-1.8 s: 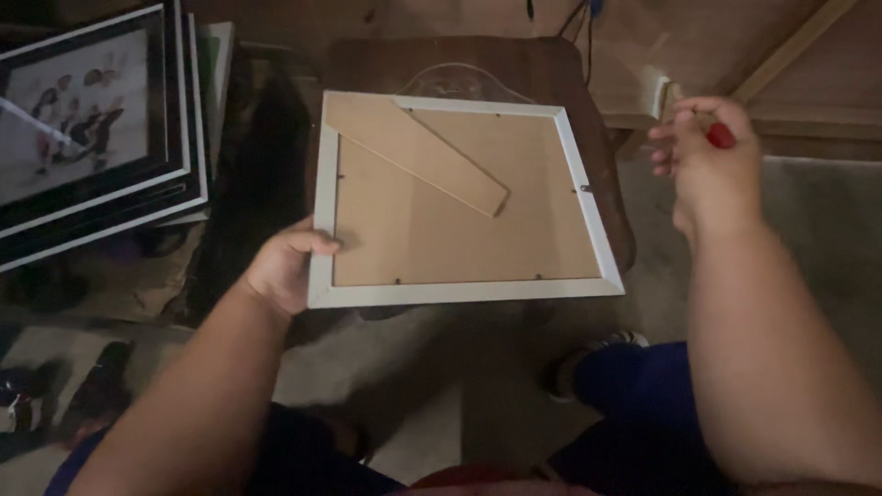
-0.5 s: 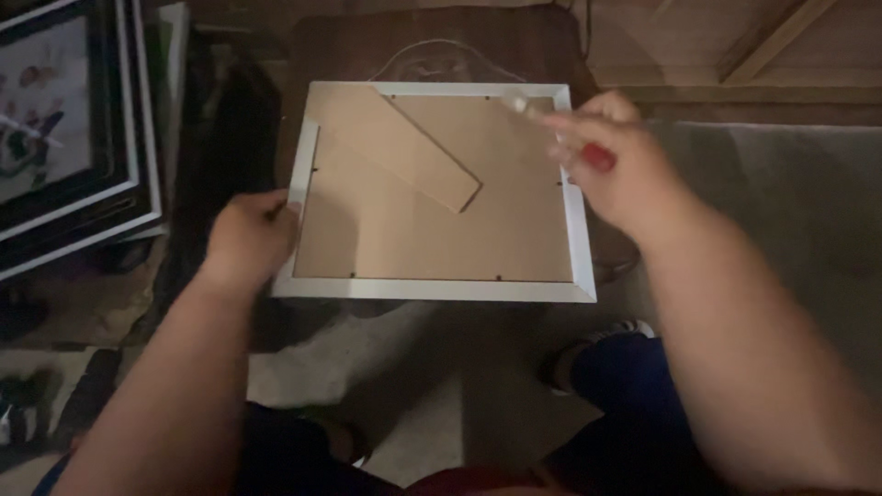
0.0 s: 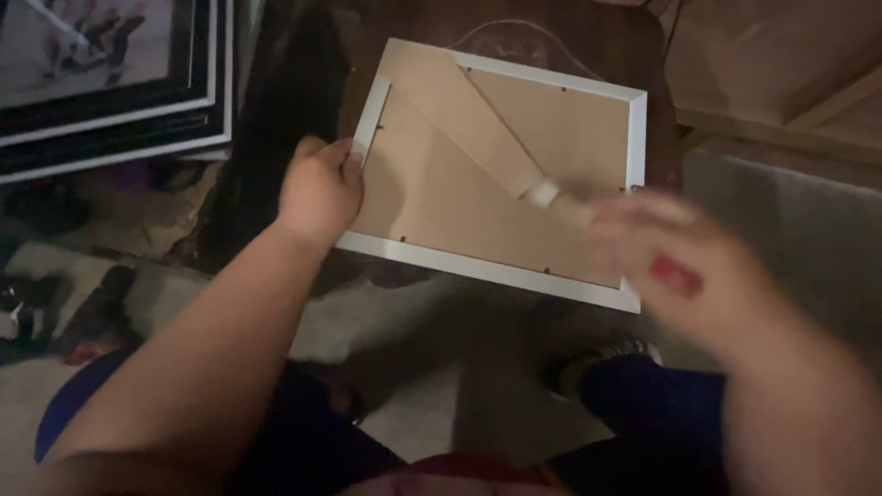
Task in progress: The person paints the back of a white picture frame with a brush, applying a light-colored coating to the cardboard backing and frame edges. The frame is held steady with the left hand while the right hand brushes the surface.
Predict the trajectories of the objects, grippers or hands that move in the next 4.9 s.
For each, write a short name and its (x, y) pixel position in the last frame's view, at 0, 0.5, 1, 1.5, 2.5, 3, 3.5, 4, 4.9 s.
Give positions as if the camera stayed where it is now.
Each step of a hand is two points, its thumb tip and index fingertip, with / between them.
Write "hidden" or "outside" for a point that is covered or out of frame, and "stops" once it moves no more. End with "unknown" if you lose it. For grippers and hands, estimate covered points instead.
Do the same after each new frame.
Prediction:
paintbrush with red-tipped handle: (604, 229) (610, 220) (607, 253) (550, 330) (784, 256) (705, 257) (755, 216) (714, 227) (693, 240)
right hand: (601, 267)/(583, 240) (607, 266)/(581, 233) (583, 283)/(591, 269) (522, 364)/(534, 353) (728, 209)/(711, 225) (703, 206)/(683, 244) (754, 181)/(737, 210) (726, 180)/(708, 208) (700, 198)/(681, 237)

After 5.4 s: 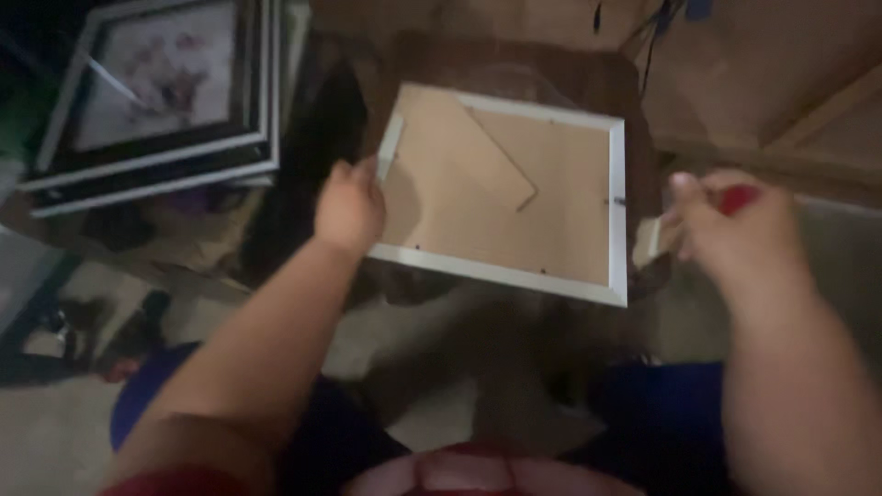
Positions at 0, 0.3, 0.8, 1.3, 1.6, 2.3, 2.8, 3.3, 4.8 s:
white picture frame with cardboard backing: (503, 190) (496, 187) (497, 168) (504, 185) (502, 188) stops
paintbrush with red-tipped handle: (692, 220) (701, 189) (695, 181) (626, 192) (537, 238) (511, 240) (541, 238) (619, 232) (643, 236)
left hand: (371, 183)/(374, 162) (370, 165)/(373, 158) (366, 153)/(371, 142) (379, 183)/(378, 164) (372, 195)/(373, 171) (381, 225)/(375, 199) (380, 235)/(378, 179) (379, 232)/(377, 183) (387, 239)/(370, 183)
right hand: (681, 180)/(675, 209) (698, 169)/(704, 171) (704, 168)/(702, 164) (608, 187)/(614, 184) (532, 242)/(517, 244) (521, 257)/(508, 251) (538, 249)/(525, 239) (603, 226)/(591, 244) (643, 191)/(639, 227)

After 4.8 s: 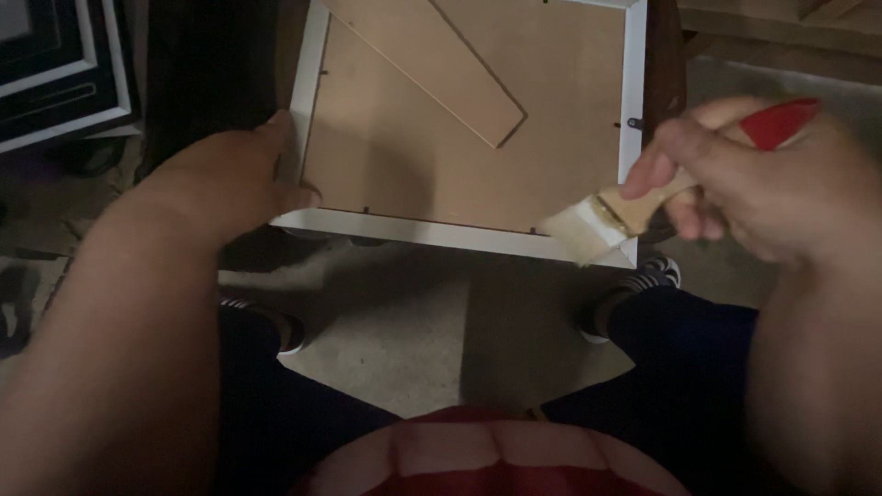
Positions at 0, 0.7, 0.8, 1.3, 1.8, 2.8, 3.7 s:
paintbrush with red-tipped handle: (675, 182) (785, 51) (725, 85) (745, 112) (743, 110) (725, 50) (689, 6)
left hand: (309, 197)/(271, 109) (346, 232)/(307, 105) (350, 232)/(310, 100) (343, 235)/(295, 110) (344, 233)/(305, 109) (336, 240)/(298, 116) (340, 239)/(299, 119)
right hand: (686, 112)/(669, 166) (829, 10)/(769, 31) (778, 38)/(740, 71) (789, 28)/(747, 85) (792, 27)/(758, 91) outside/(730, 15) outside

